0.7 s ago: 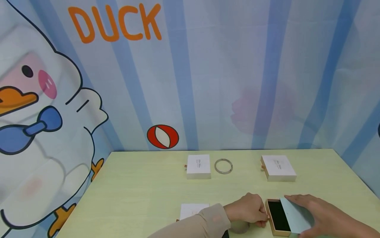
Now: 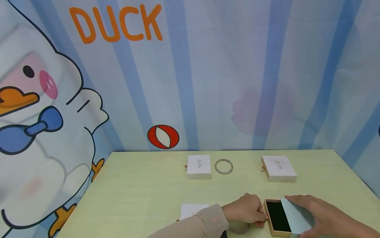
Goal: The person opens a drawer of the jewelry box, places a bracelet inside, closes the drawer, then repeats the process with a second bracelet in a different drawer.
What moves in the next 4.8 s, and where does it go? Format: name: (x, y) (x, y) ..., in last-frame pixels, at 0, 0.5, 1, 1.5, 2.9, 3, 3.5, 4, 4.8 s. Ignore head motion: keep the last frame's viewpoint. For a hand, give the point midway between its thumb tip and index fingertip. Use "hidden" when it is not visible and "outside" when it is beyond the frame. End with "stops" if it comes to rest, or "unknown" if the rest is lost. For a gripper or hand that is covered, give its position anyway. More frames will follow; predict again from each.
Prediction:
left hand: (258, 212) (256, 213) (255, 212) (253, 211) (250, 212) stops

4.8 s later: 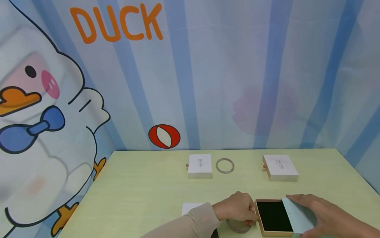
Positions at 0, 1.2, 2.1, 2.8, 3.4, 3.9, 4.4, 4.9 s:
left hand: (249, 212) (248, 213) (250, 209) (250, 203) (244, 212) (242, 217) stops

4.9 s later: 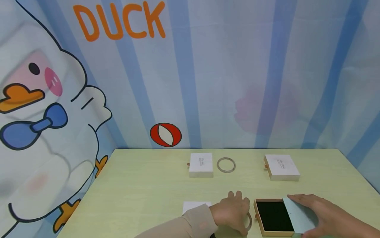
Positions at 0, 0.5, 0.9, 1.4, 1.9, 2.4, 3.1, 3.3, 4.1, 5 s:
gray bangle bracelet: (240, 221) (239, 220) (239, 217) (240, 213) (243, 209) (249, 208) (252, 209) (254, 210) (263, 213) (268, 216)
left hand: (241, 215) (241, 214) (240, 211) (240, 208) (243, 205) (249, 205) (253, 204) (255, 205) (264, 209) (269, 212)

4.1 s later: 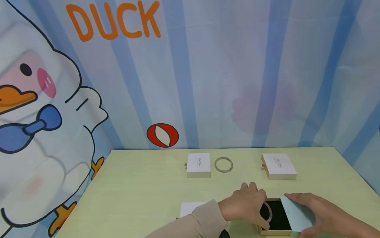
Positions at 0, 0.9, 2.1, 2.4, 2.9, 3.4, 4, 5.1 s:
gray bangle bracelet: (260, 212) (266, 215) (271, 217) stops
left hand: (261, 208) (267, 211) (272, 212) (272, 211) stops

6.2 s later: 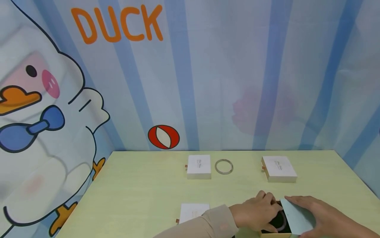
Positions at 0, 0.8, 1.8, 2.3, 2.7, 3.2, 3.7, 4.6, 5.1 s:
left hand: (273, 212) (269, 204) (245, 199) (242, 204) (243, 209) stops

